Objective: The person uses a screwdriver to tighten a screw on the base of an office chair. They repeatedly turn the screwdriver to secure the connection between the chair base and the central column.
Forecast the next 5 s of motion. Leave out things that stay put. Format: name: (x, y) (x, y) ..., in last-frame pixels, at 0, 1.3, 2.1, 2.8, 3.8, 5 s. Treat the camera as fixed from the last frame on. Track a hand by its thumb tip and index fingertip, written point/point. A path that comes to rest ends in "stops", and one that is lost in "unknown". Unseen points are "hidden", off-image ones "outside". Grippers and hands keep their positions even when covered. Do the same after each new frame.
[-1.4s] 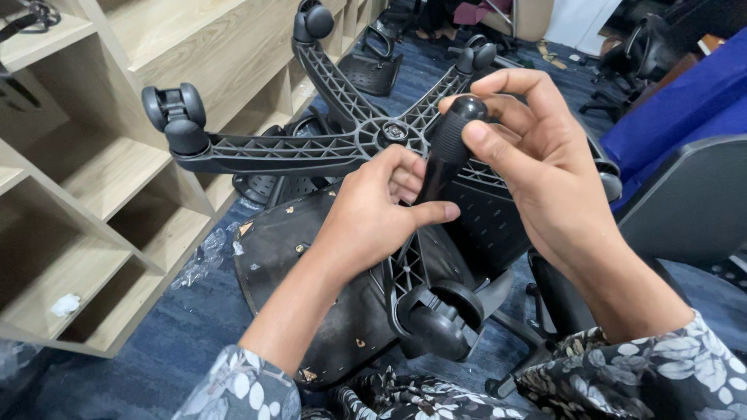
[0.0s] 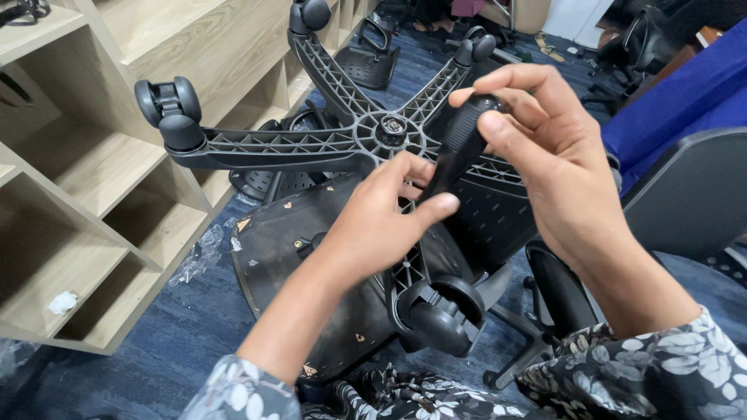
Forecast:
black-handled screwdriver: (460, 145) (473, 144) (474, 155) (476, 158) (474, 156) (463, 173)
left hand: (453, 203)/(434, 181) (440, 209)/(448, 180) (436, 209)/(450, 176) (456, 203)/(472, 169) (456, 212)/(456, 197) (455, 220)/(432, 188)
right hand: (490, 122)/(485, 91) (508, 124)/(489, 85) (500, 132)/(497, 96) (500, 115)/(467, 92) (520, 116)/(499, 82) (495, 138)/(484, 120)

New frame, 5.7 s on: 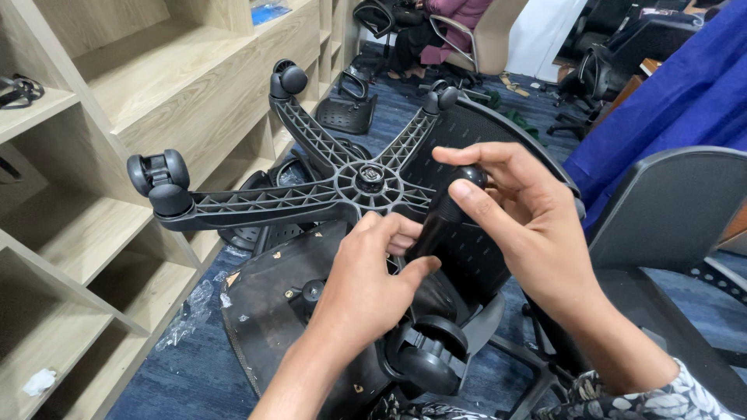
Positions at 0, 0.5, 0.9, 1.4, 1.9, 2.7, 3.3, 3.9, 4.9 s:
black-handled screwdriver: (445, 212) (446, 209) (434, 220) (444, 214) (448, 228) (443, 222) (444, 232) (437, 205) (442, 224)
left hand: (433, 262)/(422, 237) (411, 258)/(427, 226) (430, 275)/(408, 254) (414, 257)/(422, 225) (443, 268)/(430, 237) (439, 264)/(433, 221) (438, 276)/(424, 228) (431, 252)/(424, 230) (449, 277)/(427, 259)
right hand: (464, 190)/(456, 160) (478, 194)/(466, 152) (457, 211)/(461, 177) (477, 207)/(462, 168) (464, 209)/(485, 195) (482, 214)/(464, 171) (472, 210)/(483, 181) (456, 214)/(455, 168) (456, 220)/(470, 175)

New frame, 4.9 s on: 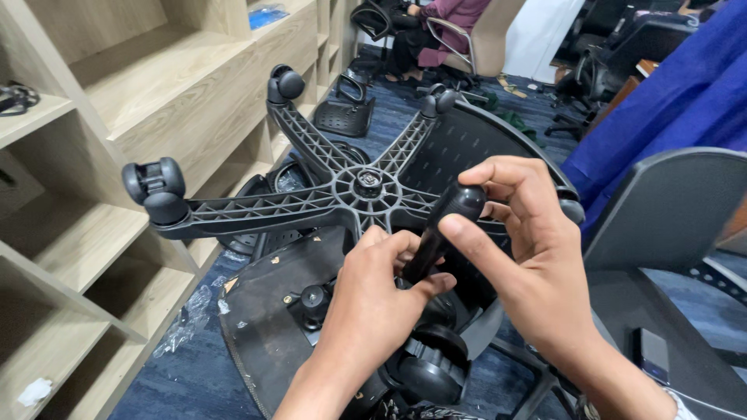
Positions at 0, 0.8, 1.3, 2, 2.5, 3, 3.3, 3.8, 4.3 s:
black-handled screwdriver: (442, 231) (435, 219) (419, 208) (417, 198) (415, 198) (423, 202) (421, 200) (422, 200) (395, 210)
left hand: (450, 284)/(428, 266) (440, 267)/(407, 246) (420, 260)/(421, 238) (414, 257)/(413, 224) (423, 256)/(424, 222) (437, 258)/(419, 245) (437, 258)/(401, 244) (432, 256)/(422, 234) (437, 256)/(405, 239)
right hand: (456, 228)/(469, 182) (458, 200)/(461, 178) (453, 190)/(429, 156) (445, 177)/(414, 149) (441, 163)/(414, 145) (431, 165)/(423, 150) (443, 164)/(431, 136) (454, 152)/(408, 152) (408, 201)/(393, 173)

